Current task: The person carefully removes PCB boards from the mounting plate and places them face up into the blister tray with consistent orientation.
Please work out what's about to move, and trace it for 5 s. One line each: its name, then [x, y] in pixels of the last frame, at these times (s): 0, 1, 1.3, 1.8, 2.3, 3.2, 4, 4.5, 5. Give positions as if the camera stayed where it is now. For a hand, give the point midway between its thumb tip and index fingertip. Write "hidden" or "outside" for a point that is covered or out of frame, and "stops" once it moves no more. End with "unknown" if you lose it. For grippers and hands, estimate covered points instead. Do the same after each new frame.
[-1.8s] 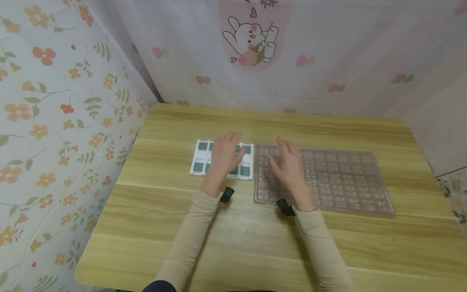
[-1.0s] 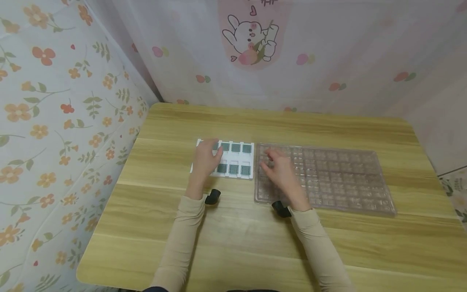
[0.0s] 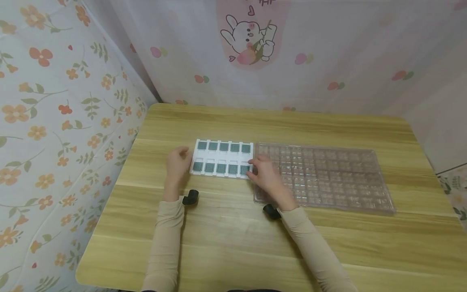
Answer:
small green PCB board: [244, 170] [244, 170] [244, 170] [244, 170] [244, 169] [259, 156] [263, 149] stops
right hand: [250, 169] [248, 172] [249, 171] [248, 171] [249, 171] [262, 158] [267, 150] stops

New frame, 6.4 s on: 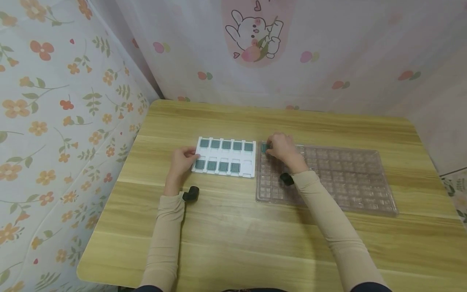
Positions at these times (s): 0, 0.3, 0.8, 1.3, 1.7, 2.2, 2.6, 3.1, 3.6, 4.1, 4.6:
right hand: [270, 149] [269, 149] [268, 148] [264, 150] [256, 155] [247, 160] [240, 165] stops

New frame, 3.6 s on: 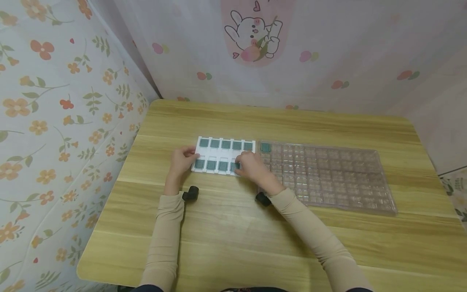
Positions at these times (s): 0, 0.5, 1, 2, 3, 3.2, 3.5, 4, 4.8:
small green PCB board: [235, 167] [235, 167] [235, 166] [244, 161] [259, 156] [261, 156] [264, 155] [268, 154] [272, 153]
right hand: [238, 167] [238, 168] [238, 168] [248, 161] [263, 157] [265, 157] [268, 156] [272, 156] [275, 155]

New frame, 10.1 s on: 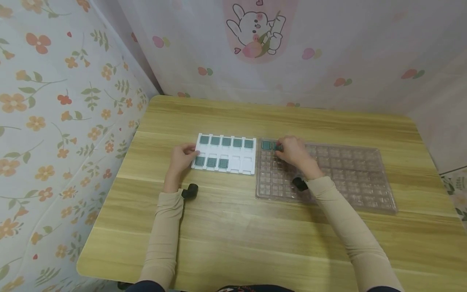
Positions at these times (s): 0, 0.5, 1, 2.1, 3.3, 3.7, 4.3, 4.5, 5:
right hand: [279, 150] [278, 151] [276, 152] [269, 152] [261, 156] [257, 156] [252, 157] [249, 158] [242, 160]

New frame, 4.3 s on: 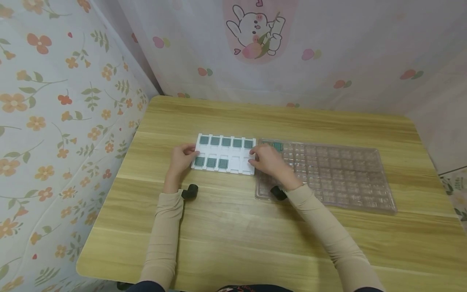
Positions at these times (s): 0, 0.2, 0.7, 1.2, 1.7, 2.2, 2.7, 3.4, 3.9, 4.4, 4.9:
right hand: [252, 157] [249, 159] [242, 161] [236, 163] [228, 165] [225, 166] [226, 164] [226, 164] [226, 165] [226, 163] [231, 160]

